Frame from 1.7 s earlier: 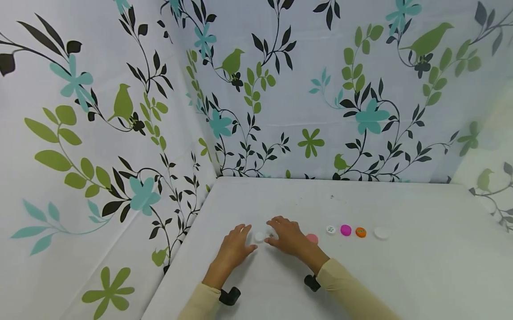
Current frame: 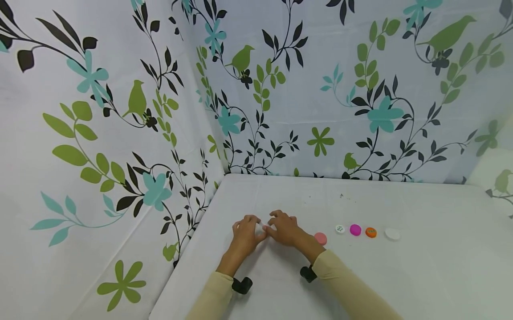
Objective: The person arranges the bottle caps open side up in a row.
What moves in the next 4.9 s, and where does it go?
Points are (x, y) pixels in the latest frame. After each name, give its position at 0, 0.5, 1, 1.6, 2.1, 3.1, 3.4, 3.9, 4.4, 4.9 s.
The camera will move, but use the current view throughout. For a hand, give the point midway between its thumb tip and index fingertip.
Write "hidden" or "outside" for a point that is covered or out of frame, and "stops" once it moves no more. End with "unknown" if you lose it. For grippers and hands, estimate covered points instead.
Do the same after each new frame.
left hand: (260, 228) (261, 227) (259, 232) (259, 234) (266, 232) (276, 234) (276, 234) (274, 229) (272, 229) (271, 233)
right hand: (261, 227) (259, 221) (261, 231) (261, 232) (271, 232) (276, 234) (276, 234) (274, 230) (271, 225) (271, 232)

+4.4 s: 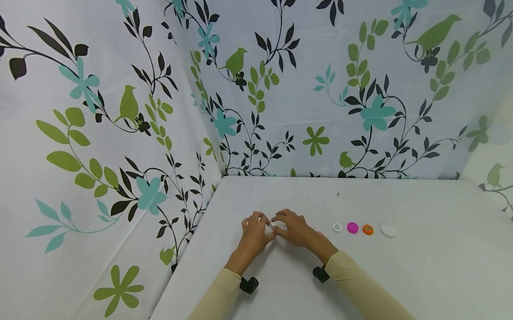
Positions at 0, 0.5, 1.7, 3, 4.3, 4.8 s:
left hand: (270, 230) (268, 234) (276, 235) (283, 232) (280, 231) (282, 236)
right hand: (268, 225) (269, 233) (277, 234) (286, 231) (282, 228) (284, 235)

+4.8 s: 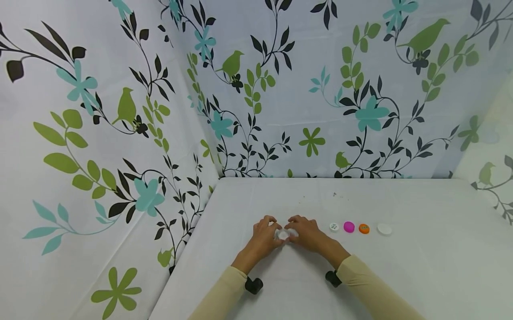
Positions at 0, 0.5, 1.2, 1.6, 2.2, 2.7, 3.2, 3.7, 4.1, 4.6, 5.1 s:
small white printed bottle cap: hidden hidden (301, 237) (301, 237) (296, 230) (292, 229) (295, 232) (297, 235) (297, 235) (301, 236) hidden
left hand: (279, 235) (279, 237) (295, 236) (296, 237) (291, 234) (290, 231) (292, 233) (293, 236) (292, 236) (303, 235) (310, 238)
right hand: (282, 235) (281, 236) (298, 237) (297, 238) (294, 230) (290, 230) (293, 231) (294, 235) (294, 235) (306, 237) (312, 238)

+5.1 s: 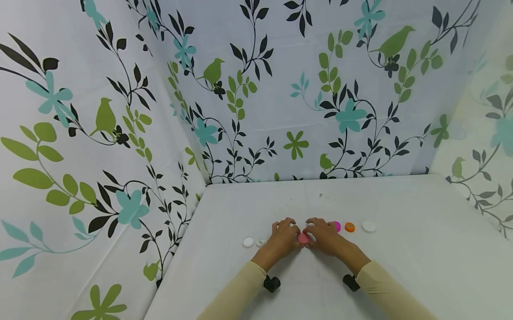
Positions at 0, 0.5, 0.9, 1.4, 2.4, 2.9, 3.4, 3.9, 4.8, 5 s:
salmon pink bottle cap: (303, 238) (300, 230) (296, 228) (296, 231) (299, 238) hidden hidden hidden hidden hidden
left hand: (297, 239) (294, 232) (293, 231) (291, 231) (295, 237) (310, 227) (318, 228) (317, 228) (312, 226) (311, 229)
right hand: (300, 239) (297, 232) (293, 231) (293, 230) (297, 235) (315, 226) (317, 229) (317, 228) (313, 225) (312, 226)

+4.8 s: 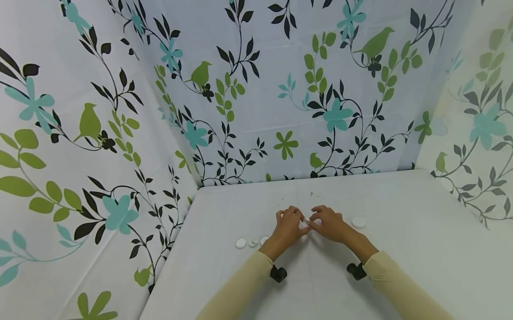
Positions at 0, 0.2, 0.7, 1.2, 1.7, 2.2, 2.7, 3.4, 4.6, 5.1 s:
small white printed bottle cap: (307, 222) (305, 224) (305, 233) (305, 234) (312, 227) hidden hidden hidden hidden hidden
left hand: (302, 225) (302, 228) (301, 234) (301, 235) (311, 225) (320, 223) (320, 224) (319, 222) (315, 229) (317, 232)
right hand: (304, 223) (302, 224) (302, 233) (302, 233) (320, 222) (322, 226) (322, 226) (320, 223) (316, 228) (317, 231)

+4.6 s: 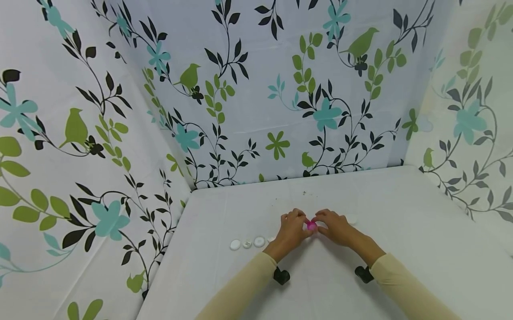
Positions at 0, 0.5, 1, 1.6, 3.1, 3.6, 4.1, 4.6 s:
orange bottle cap: hidden hidden hidden (332, 222) (323, 214) (325, 226) stops
left hand: (308, 228) (310, 231) (310, 230) (324, 219) (320, 217) (320, 227) stops
right hand: (308, 226) (310, 229) (314, 226) (328, 222) (321, 213) (322, 227) (323, 229) (326, 225)

